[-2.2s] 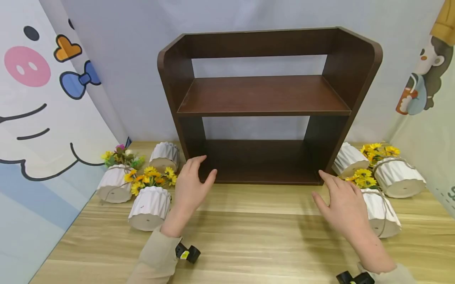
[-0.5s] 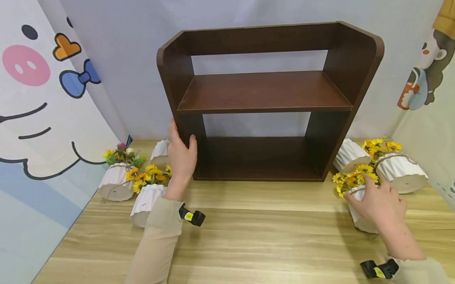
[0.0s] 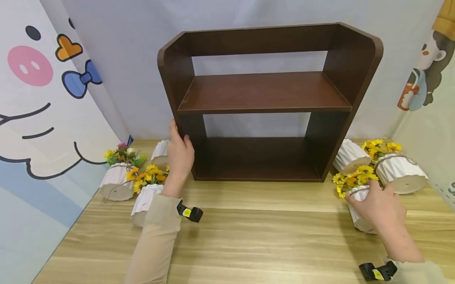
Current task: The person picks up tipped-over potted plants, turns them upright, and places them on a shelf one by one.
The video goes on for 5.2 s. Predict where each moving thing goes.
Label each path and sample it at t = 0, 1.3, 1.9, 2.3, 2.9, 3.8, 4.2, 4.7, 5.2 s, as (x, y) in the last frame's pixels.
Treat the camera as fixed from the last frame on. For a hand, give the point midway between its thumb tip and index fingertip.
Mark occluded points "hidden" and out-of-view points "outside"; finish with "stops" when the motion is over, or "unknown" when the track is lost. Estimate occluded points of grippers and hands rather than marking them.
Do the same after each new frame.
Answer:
white ribbed pot with yellow sunflowers: (368, 204) (363, 199) (363, 205) (365, 208) (364, 206) (346, 183) (337, 169) (325, 155) (312, 140)
right hand: (347, 187) (351, 196) (353, 205) (361, 199) (360, 198) (339, 175) (329, 163) (317, 150) (304, 131)

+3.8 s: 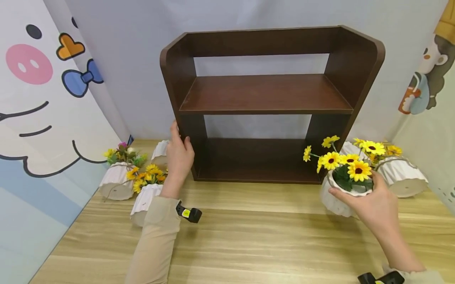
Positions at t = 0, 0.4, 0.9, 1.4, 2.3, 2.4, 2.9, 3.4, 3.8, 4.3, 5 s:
white ribbed pot with yellow sunflowers: (346, 185) (338, 172) (326, 157) (313, 142) (285, 109) (281, 108) (265, 97) (253, 87) (246, 82) (246, 80) (239, 77)
right hand: (340, 177) (330, 165) (318, 152) (305, 134) (278, 100) (275, 99) (258, 88) (248, 81) (240, 77) (243, 72) (240, 73)

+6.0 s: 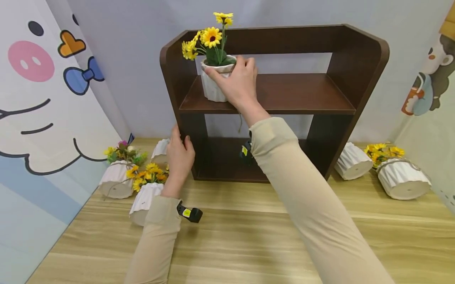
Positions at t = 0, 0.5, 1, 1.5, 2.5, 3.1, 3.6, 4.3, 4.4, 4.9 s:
right hand: (219, 67) (219, 65) (222, 68) (230, 79) (283, 108) (308, 129) (333, 146) (360, 155) (363, 155) (376, 159)

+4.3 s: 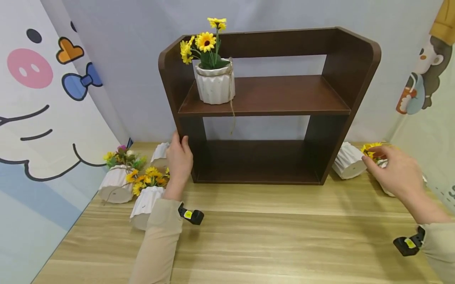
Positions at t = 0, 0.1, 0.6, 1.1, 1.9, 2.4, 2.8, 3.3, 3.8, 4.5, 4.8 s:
right hand: (357, 154) (359, 154) (372, 158) (375, 158) (379, 162) (387, 164) (391, 168) (391, 170) (382, 168) (378, 174) (379, 174)

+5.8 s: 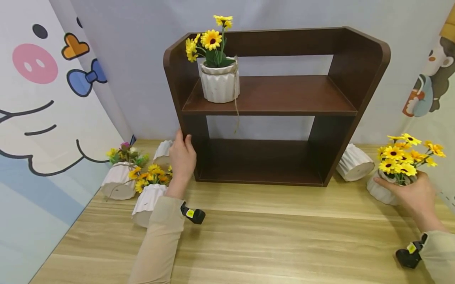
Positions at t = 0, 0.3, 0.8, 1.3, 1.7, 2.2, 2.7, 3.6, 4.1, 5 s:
white ribbed pot with yellow and orange sunflowers: (395, 175) (394, 173) (401, 165) (400, 154) (394, 147) (387, 140) (368, 124) (327, 91) (311, 84) (287, 74)
right hand: (381, 172) (381, 169) (387, 158) (384, 142) (381, 135) (373, 129) (352, 119) (318, 89) (301, 80) (280, 70)

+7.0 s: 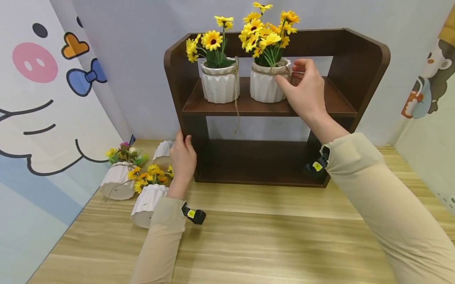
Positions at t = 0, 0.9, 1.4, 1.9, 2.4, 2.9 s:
right hand: (280, 74) (302, 96) (316, 107) (331, 115) (347, 128) (350, 139)

